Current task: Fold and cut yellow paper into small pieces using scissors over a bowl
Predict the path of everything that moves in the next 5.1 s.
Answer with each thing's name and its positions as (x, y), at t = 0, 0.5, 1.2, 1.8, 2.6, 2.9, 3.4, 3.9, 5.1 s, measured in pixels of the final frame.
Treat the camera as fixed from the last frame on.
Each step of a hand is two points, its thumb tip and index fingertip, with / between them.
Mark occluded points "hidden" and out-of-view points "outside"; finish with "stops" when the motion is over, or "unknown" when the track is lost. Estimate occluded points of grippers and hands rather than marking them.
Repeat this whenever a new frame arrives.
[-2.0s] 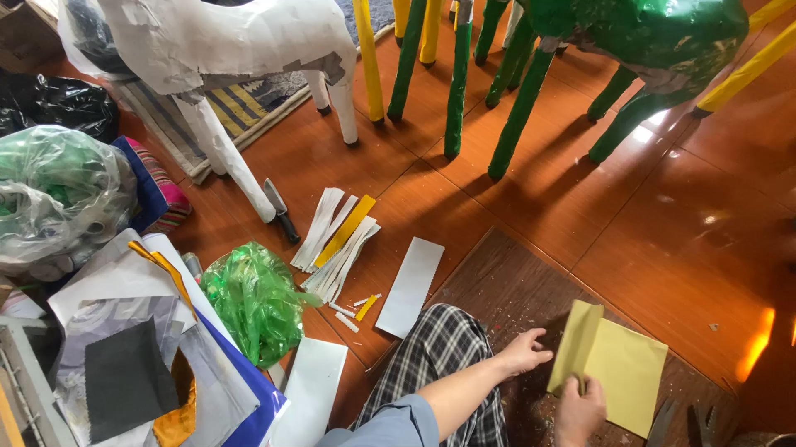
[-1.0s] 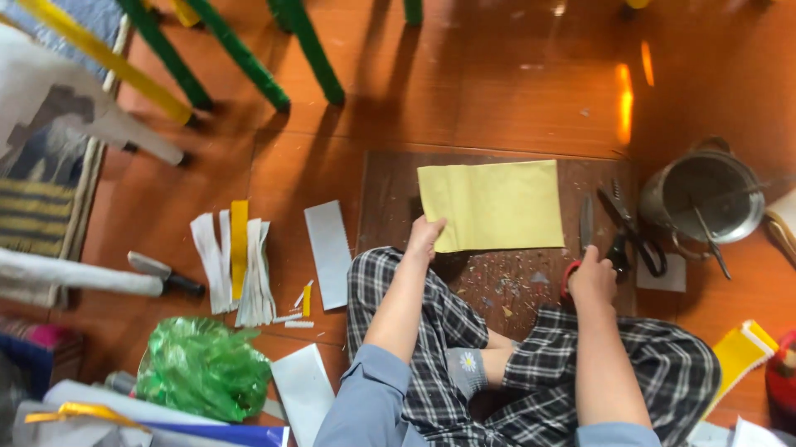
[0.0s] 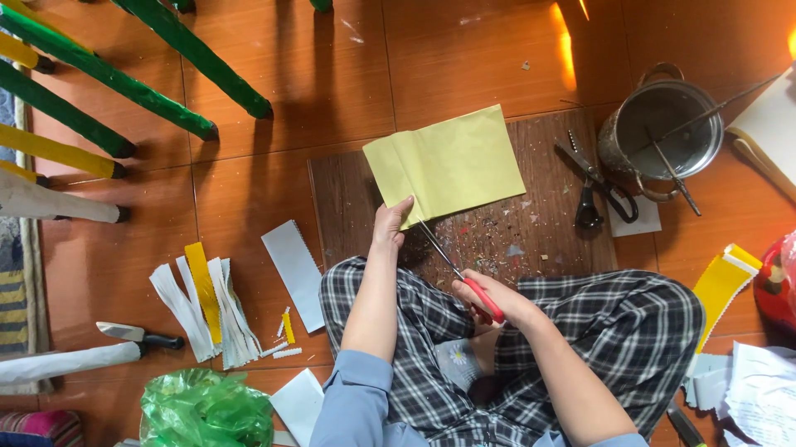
yellow paper sheet: (448, 166) (459, 168) (464, 176) (474, 189) (478, 193) (477, 190) (478, 191) (501, 195) (501, 195)
folded yellow paper strip: hidden hidden hidden hidden hidden hidden hidden (417, 285) (441, 293)
red-handled scissors: (461, 276) (454, 255) (448, 255) (443, 243) (439, 234) (437, 226) (433, 218) (468, 205) (498, 213)
left hand: (413, 196)/(401, 195) (420, 206)/(407, 203) (420, 207)/(410, 204) (428, 214)/(401, 191) (428, 214)/(409, 198) (425, 215)/(406, 200) (430, 218)/(412, 202) (434, 307)/(419, 269) (407, 340)/(412, 325)
right hand: (451, 284)/(456, 295) (445, 261)/(441, 272) (437, 257)/(433, 266) (434, 245)/(431, 260) (426, 231)/(427, 249) (425, 224)/(425, 241) (413, 214)/(417, 226) (448, 228)/(463, 196) (481, 252)/(477, 252)

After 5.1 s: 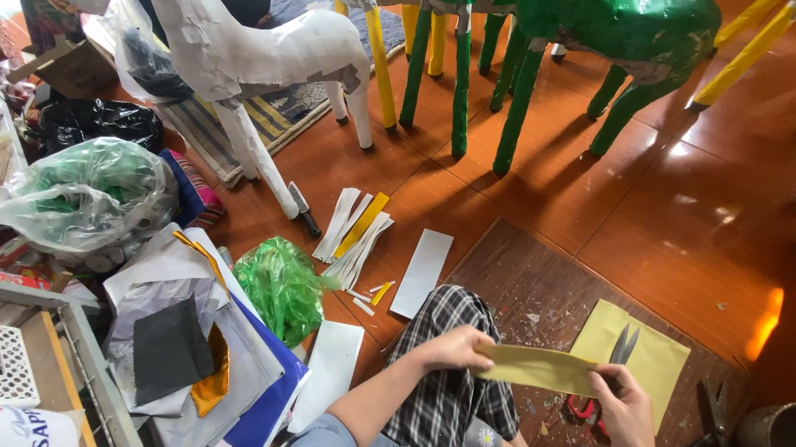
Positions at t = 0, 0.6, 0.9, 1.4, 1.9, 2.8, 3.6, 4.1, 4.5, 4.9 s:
folded yellow paper strip: (537, 369) (542, 360) (538, 363) (522, 404) (527, 414) (513, 412) (507, 410) (502, 397) (506, 396) (503, 403)
left hand: (488, 370)/(499, 365) (481, 339)/(500, 341) (477, 353)/(480, 354) (525, 397)/(544, 396) (526, 419)/(536, 417) (528, 393)/(534, 401) (524, 392)/(526, 402) (520, 379)/(523, 394) (517, 378)/(516, 393) (522, 383)/(523, 397)
right hand: (592, 375)/(588, 373) (599, 383)/(592, 370) (599, 377)/(593, 380) (589, 413)/(577, 402) (600, 395)/(592, 377) (566, 386)/(570, 391) (558, 382)/(559, 389) (581, 368)/(575, 353) (534, 359)/(533, 364) (542, 362)/(536, 366)

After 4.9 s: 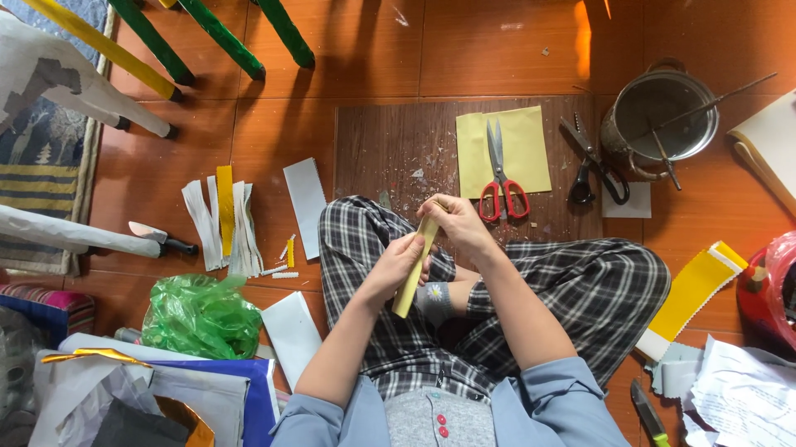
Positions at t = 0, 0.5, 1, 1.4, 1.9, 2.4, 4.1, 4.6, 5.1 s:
folded yellow paper strip: (417, 262) (424, 238) (453, 196) (455, 197) (438, 224) (467, 157) (392, 177) (340, 155) (334, 176)
red-handled scissors: (500, 175) (500, 175) (500, 175) (500, 175) (500, 175) (500, 175) hidden (464, 166) (420, 198)
left hand: (424, 235)/(435, 243) (427, 219)/(438, 223) (436, 218)/(446, 228) (424, 222)/(431, 231) (428, 232)/(429, 255) (420, 203)/(430, 221) (419, 192)/(427, 190) (396, 146)/(389, 145) (405, 150)/(396, 155)
right hand: (417, 208)/(415, 215) (435, 199)/(436, 205) (426, 207)/(428, 212) (428, 205)/(434, 202) (450, 178)/(455, 181) (525, 146)/(518, 148) unknown

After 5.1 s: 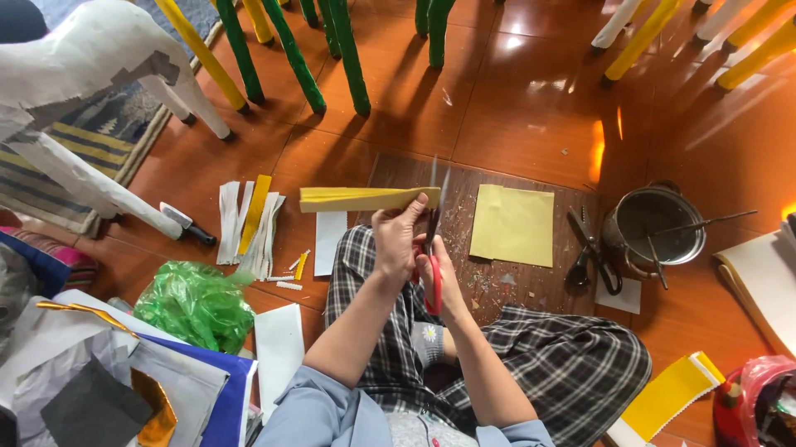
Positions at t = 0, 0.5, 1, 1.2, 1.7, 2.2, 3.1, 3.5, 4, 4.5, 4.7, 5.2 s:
folded yellow paper strip: (369, 199) (382, 213) (377, 201) (378, 204) (374, 200) (371, 170) (411, 154) (423, 159) (418, 174) (381, 187) (390, 195) (396, 189)
red-handled scissors: (434, 238) (443, 244) (439, 237) (441, 237) (435, 241) (426, 242) (425, 246) (421, 249) (419, 254) (412, 261) stops
left hand: (434, 193)/(425, 195) (443, 204)/(433, 208) (440, 203)/(429, 201) (439, 209)/(429, 206) (440, 210)/(430, 208) (423, 211)/(416, 207) (426, 219)/(417, 204) (413, 229)/(415, 202) (402, 239)/(406, 204) (392, 196)/(386, 199) (409, 212)/(404, 218) (411, 209)/(406, 209)
right hand: (415, 254)/(411, 239) (420, 265)/(416, 248) (414, 258)/(414, 243) (419, 263)/(418, 249) (412, 264)/(410, 248) (410, 267)/(407, 253) (408, 272)/(405, 260) (410, 273)/(405, 264) (410, 274)/(404, 267) (399, 278)/(394, 273) stops

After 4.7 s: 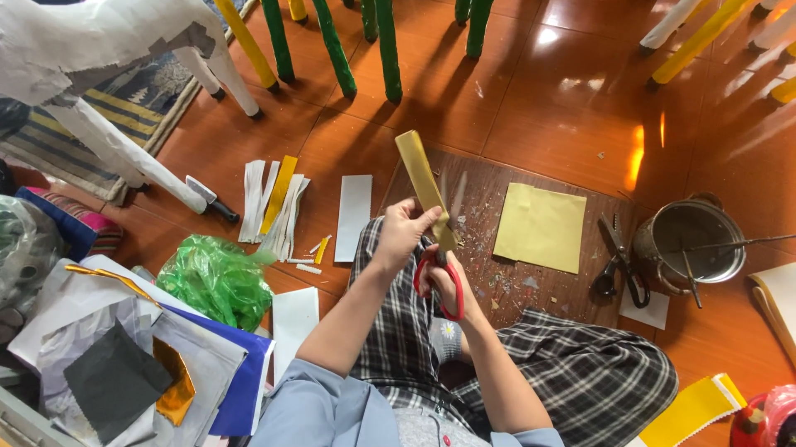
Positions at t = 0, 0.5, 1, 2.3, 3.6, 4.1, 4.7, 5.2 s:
folded yellow paper strip: (425, 189) (434, 183) (437, 194) (441, 228) (435, 249) (403, 219) (387, 280) (391, 274)
red-handled scissors: (446, 248) (441, 252) (444, 256) (445, 249) (440, 253) (483, 270) (537, 246) (537, 246)
left hand: (443, 207)/(437, 212) (447, 205)/(441, 205) (439, 221)/(441, 216) (445, 216)/(437, 226) (436, 215)/(430, 218) (384, 197)/(381, 200) (390, 233)/(392, 245) (395, 238)/(395, 244)
right hand: (427, 269)/(421, 257) (428, 273)/(423, 262) (432, 276)/(426, 267) (427, 272)/(421, 264) (427, 283)/(418, 265) (466, 273)/(473, 271) (458, 282)/(465, 244) (421, 222)/(427, 193)

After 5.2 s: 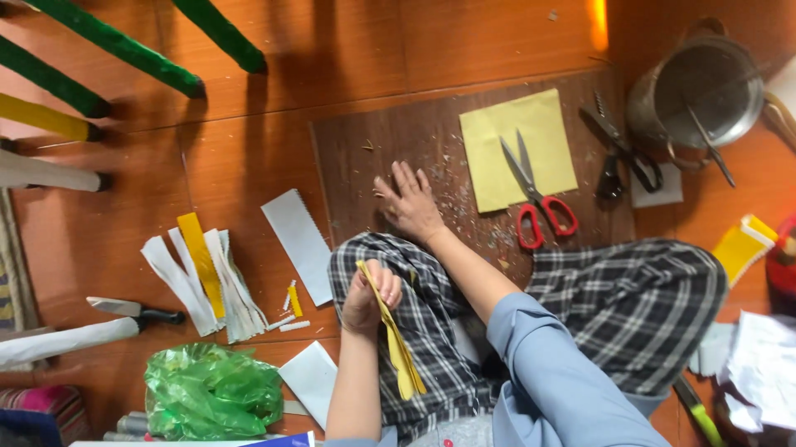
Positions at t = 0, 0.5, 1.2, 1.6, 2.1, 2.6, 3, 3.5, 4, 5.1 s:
folded yellow paper strip: (393, 330) (395, 321) (400, 321) (395, 322) (395, 321) (396, 311) (396, 288) (405, 292) (408, 309) (404, 313)
left hand: (372, 286)/(375, 286) (375, 280)/(378, 281) (378, 279)/(381, 281) (373, 281)/(377, 282) (371, 276)/(378, 278) (377, 280)/(385, 281) (382, 273)/(390, 266) (385, 268)/(395, 256) (385, 269)/(389, 266) (375, 268)/(381, 270)
right hand: (383, 209)/(373, 180) (394, 222)/(378, 208) (400, 232)/(388, 217) (417, 274)/(406, 260) (431, 234)/(425, 231) (438, 238)/(442, 240) (410, 226)/(388, 209) (416, 228)/(401, 215) (434, 195)/(427, 191) (435, 230)/(429, 229)

